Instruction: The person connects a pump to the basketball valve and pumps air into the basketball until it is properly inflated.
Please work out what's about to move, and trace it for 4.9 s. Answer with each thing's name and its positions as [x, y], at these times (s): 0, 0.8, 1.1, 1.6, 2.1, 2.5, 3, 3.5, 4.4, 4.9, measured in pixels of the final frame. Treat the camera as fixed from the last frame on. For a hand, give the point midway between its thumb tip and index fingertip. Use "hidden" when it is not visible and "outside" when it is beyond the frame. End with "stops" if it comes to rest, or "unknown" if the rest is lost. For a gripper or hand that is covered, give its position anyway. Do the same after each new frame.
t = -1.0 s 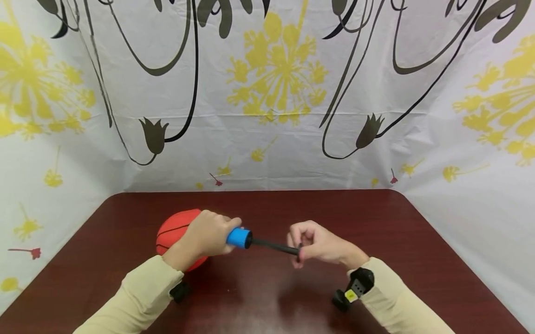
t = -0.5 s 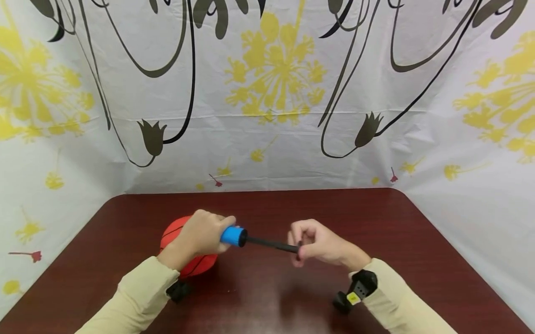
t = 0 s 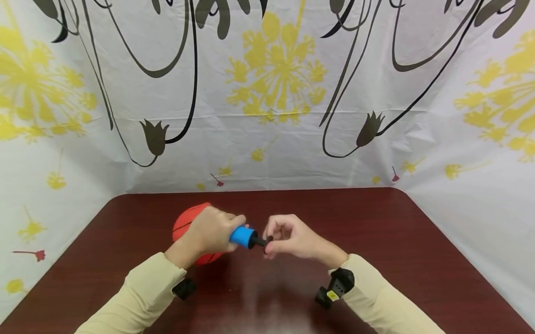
small orange basketball: [199, 234] [196, 240] [192, 237] [192, 240] [199, 233] [187, 235] [192, 240] [191, 243] [202, 234] [190, 234]
right hand: [276, 249] [290, 252] [316, 248] [300, 248] [282, 247] [315, 256] [283, 249] [284, 250] [284, 250] [310, 252]

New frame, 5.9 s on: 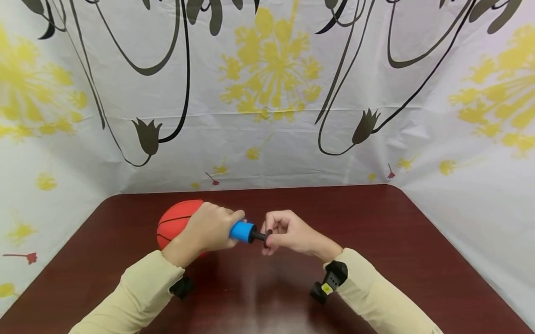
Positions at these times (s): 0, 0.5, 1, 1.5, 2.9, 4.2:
blue hand pump with black plunger: [243, 232] [231, 231] [239, 234] [242, 234] [243, 241] [231, 235]
small orange basketball: [185, 229] [168, 231] [179, 237] [182, 234] [179, 236] [169, 236]
left hand: [243, 231] [232, 231] [238, 234] [241, 233] [241, 239] [231, 235]
right hand: [277, 243] [302, 246] [294, 246] [275, 243] [281, 253] [300, 252]

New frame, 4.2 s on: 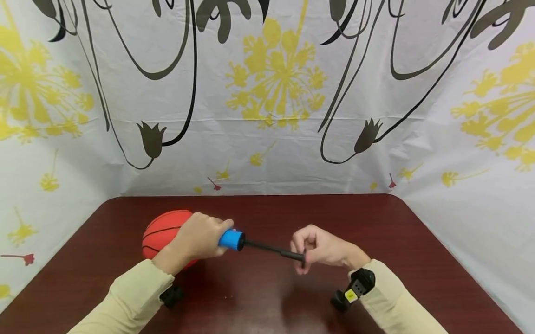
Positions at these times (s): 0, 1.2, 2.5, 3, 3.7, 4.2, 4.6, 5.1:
blue hand pump with black plunger: [233, 240] [243, 250] [248, 245] [237, 243] [234, 242] [242, 247] [234, 244] [236, 242]
small orange basketball: [171, 239] [180, 239] [185, 245] [169, 242] [174, 245] [176, 244] [164, 243] [174, 246]
left hand: [233, 240] [241, 246] [245, 244] [238, 244] [235, 243] [239, 245] [234, 245] [236, 243]
right hand: [303, 259] [277, 260] [279, 255] [315, 257] [311, 259] [280, 256] [287, 259] [307, 257]

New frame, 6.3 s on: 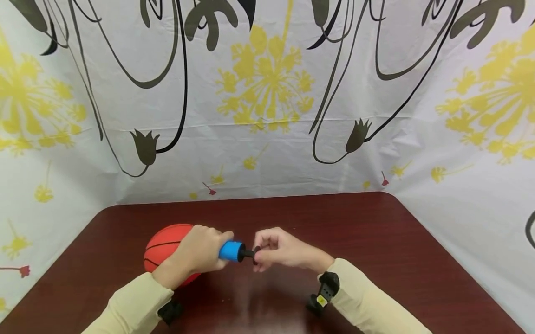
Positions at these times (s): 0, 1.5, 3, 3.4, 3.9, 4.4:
small orange basketball: [174, 254] [178, 250] [178, 251] [159, 257] [168, 258] [174, 260]
right hand: [263, 258] [262, 254] [267, 261] [296, 266] [270, 261] [276, 259]

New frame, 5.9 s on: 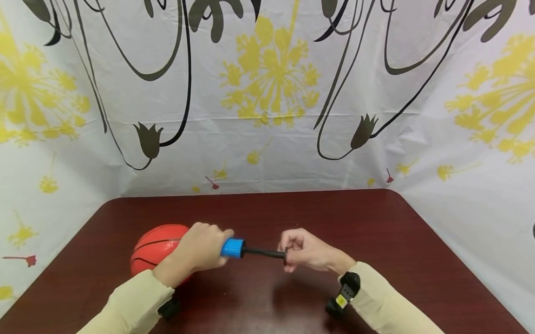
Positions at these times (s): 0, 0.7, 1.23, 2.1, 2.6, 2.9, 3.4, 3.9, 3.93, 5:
blue hand pump with black plunger: [234, 248] [229, 247] [227, 240] [222, 248] [234, 251] [226, 250] [231, 249] [240, 249] [240, 250] [229, 248]
small orange basketball: [162, 256] [154, 250] [162, 249] [150, 251] [168, 255] [154, 253] [164, 256] [183, 254] [183, 255] [159, 257]
right hand: [289, 257] [292, 256] [291, 252] [297, 259] [281, 259] [289, 257] [289, 259] [271, 255] [272, 256] [305, 257]

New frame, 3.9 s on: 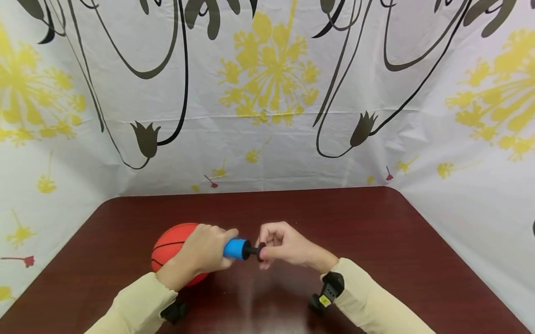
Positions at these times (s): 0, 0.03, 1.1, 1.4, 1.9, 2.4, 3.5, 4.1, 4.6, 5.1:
blue hand pump with black plunger: [238, 249] [238, 250] [227, 248] [244, 253] [237, 252] [243, 251] [232, 251] [229, 249] [250, 252] [243, 248]
small orange basketball: [181, 254] [181, 255] [157, 257] [174, 258] [160, 261] [173, 264] [157, 256] [160, 261] [180, 257] [166, 257]
right hand: [269, 255] [270, 256] [304, 257] [280, 258] [301, 257] [290, 257] [299, 260] [305, 260] [284, 256] [297, 254]

